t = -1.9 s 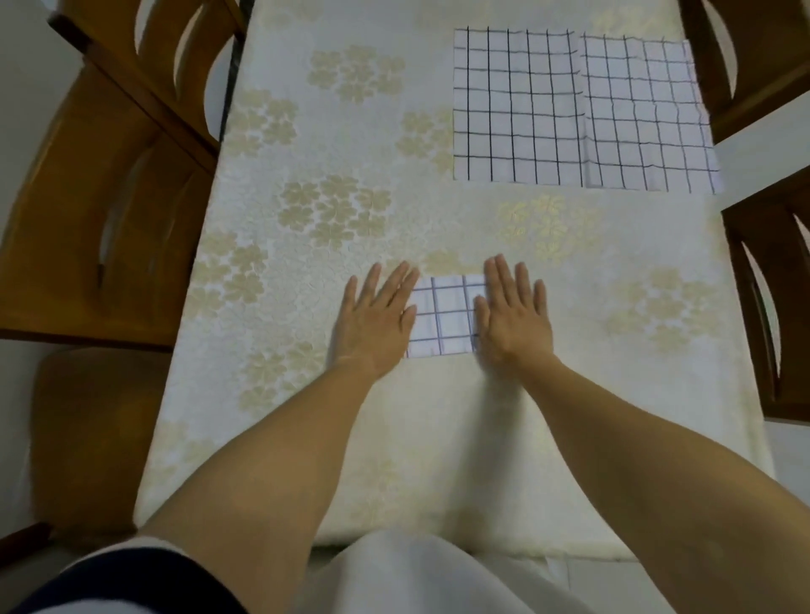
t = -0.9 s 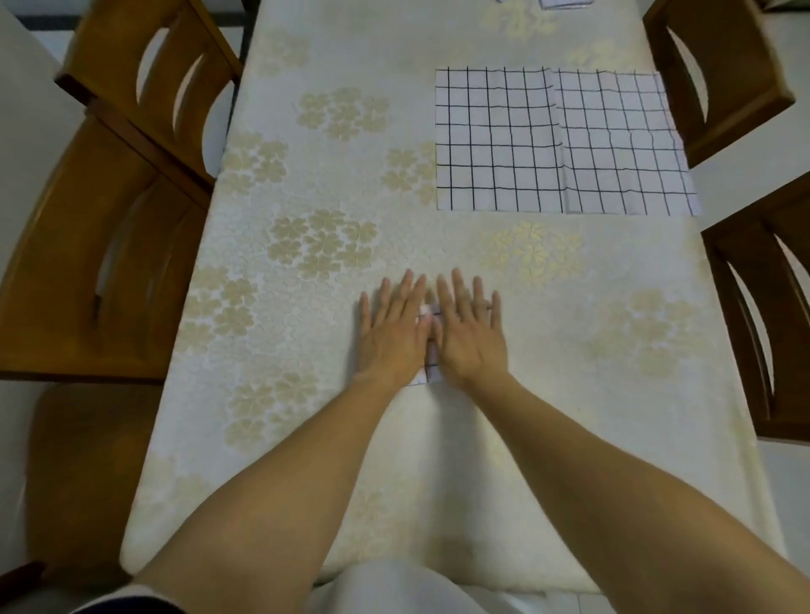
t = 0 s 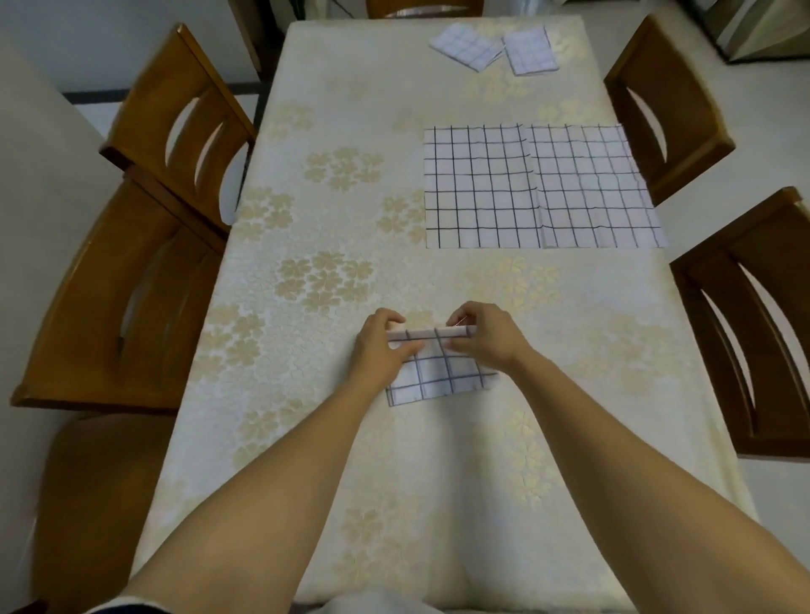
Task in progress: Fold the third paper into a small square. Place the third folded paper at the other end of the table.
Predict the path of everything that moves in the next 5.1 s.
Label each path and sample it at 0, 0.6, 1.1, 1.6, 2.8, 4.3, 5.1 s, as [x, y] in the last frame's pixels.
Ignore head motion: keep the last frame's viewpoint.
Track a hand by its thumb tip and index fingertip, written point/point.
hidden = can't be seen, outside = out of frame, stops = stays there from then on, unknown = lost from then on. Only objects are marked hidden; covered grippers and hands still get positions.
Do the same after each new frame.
small folded grid-patterned paper: [439, 363] [513, 369] [706, 543] outside outside outside outside
left hand: [419, 345]/[404, 329] [441, 343]/[441, 371] [638, 521]/[629, 499] outside outside outside outside
right hand: [444, 344]/[453, 330] [581, 360]/[562, 363] outside/[789, 529] outside outside outside outside

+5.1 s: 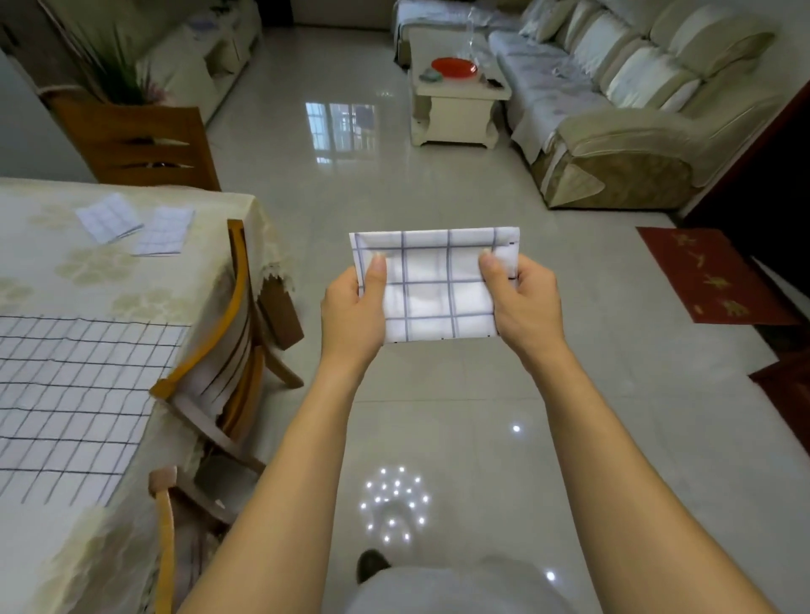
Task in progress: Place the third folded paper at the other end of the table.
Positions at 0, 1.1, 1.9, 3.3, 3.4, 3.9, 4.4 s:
small folded grid-patterned paper: [434, 285] [357, 103] [273, 37] outside outside outside outside
left hand: [377, 255]/[382, 293] [316, 84]/[330, 93] [242, 22]/[247, 24] outside outside outside outside
right hand: [484, 252]/[493, 290] [379, 78]/[386, 113] [291, 19]/[296, 42] outside outside outside outside

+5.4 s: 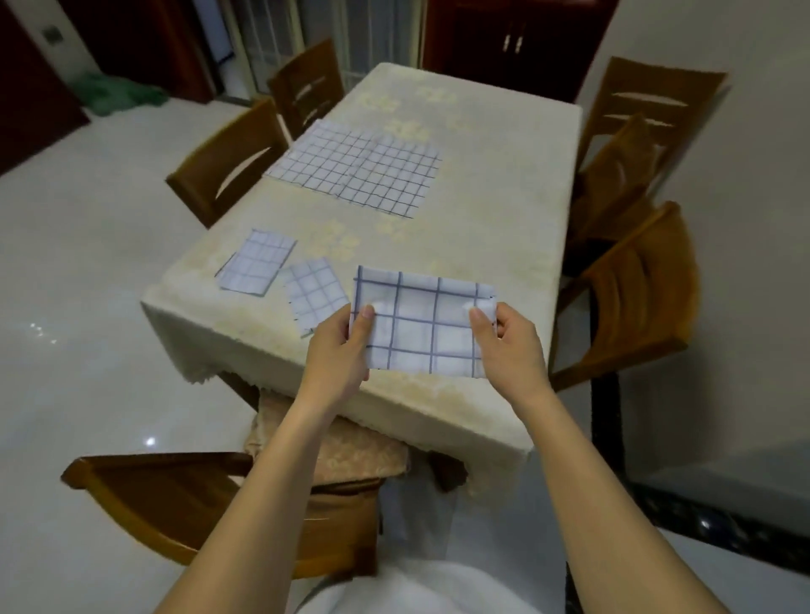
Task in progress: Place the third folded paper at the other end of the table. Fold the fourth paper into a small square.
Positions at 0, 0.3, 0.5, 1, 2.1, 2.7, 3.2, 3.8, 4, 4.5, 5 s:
small folded grid-patterned paper: [424, 322] [405, 309] [397, 300] [397, 332] [395, 335] [390, 334] [395, 331] [395, 331] [395, 331] hidden hidden
left hand: [369, 302]/[361, 343] [353, 300]/[348, 334] [347, 300]/[347, 329] [368, 346]/[373, 357] [398, 329]/[370, 312] [371, 344]/[347, 338] [172, 586]/[163, 577] outside outside outside outside
right hand: [475, 308]/[494, 338] [447, 281]/[463, 301] [431, 272]/[445, 291] [412, 299]/[420, 302] [407, 326]/[395, 301] [407, 330]/[396, 293] [209, 480]/[197, 472] outside outside outside outside

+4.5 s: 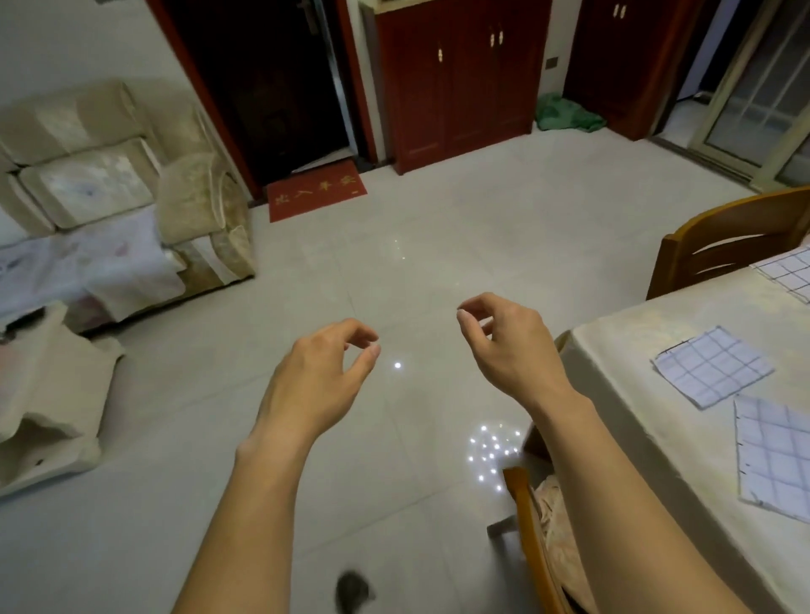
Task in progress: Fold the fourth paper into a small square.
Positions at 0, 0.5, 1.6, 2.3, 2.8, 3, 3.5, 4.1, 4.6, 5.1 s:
left hand: [377, 342]/[377, 338] [408, 191]/[412, 190] [536, 75]/[538, 78] [685, 27]/[683, 31] outside outside outside outside outside outside
right hand: [462, 311]/[459, 311] [455, 198]/[455, 202] [574, 75]/[573, 82] [726, 26]/[728, 36] outside outside outside outside outside outside

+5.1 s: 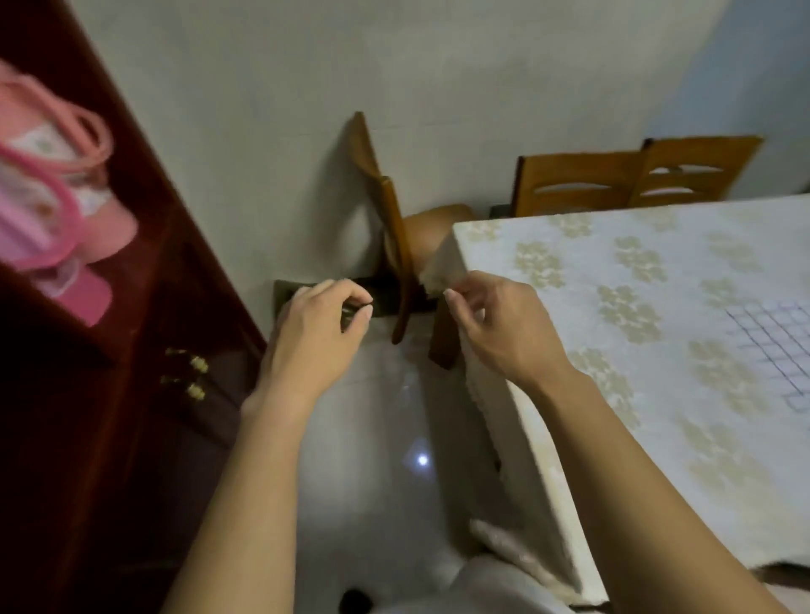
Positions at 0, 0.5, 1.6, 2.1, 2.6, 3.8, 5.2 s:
large grid-patterned paper sheet: [778, 348] [778, 348] [778, 348] [778, 348] [778, 348] [662, 306] [657, 316]
left hand: [365, 307]/[366, 302] [488, 232]/[489, 230] [729, 314]/[759, 292] [756, 339]/[777, 320] [728, 328]/[746, 315] [616, 275]/[625, 270] [672, 261]/[684, 244]
right hand: [449, 293]/[446, 296] [551, 235]/[544, 240] [718, 344]/[748, 357] [796, 375]/outside [756, 359]/[804, 387] [653, 307]/[674, 313] [721, 309]/[755, 317]

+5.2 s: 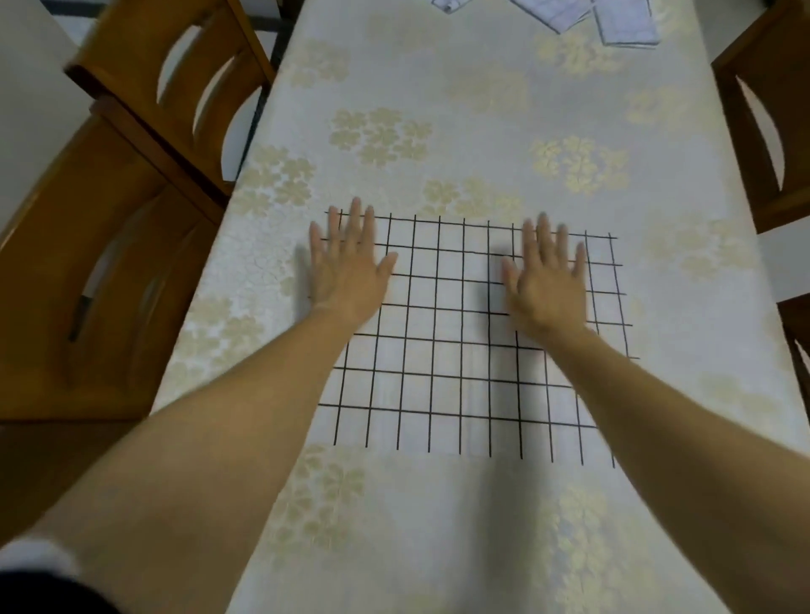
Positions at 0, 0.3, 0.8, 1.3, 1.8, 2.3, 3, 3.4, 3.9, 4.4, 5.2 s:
large grid-patterned paper sheet: [464, 329] [471, 346] [482, 346] [483, 334] [461, 331] [429, 360] [314, 361] [321, 342] [315, 333] [318, 326] [348, 323]
left hand: [390, 249]/[364, 206] [439, 352]/[421, 304] [468, 337]/[454, 284] [477, 346]/[458, 285] [468, 337]/[456, 284] [393, 261]/[394, 237] [320, 286]/[322, 309] [326, 316]/[297, 272] [328, 317]/[299, 268] [327, 320]/[323, 277] [334, 322]/[329, 284]
right hand: [509, 260]/[532, 225] [475, 357]/[487, 315] [583, 336]/[643, 332] [616, 338]/[639, 355] [628, 284]/[639, 328] [502, 260]/[481, 255] [371, 319]/[385, 277] [371, 332]/[388, 281] [362, 330]/[378, 281] [371, 312]/[391, 268] [423, 324]/[434, 286]

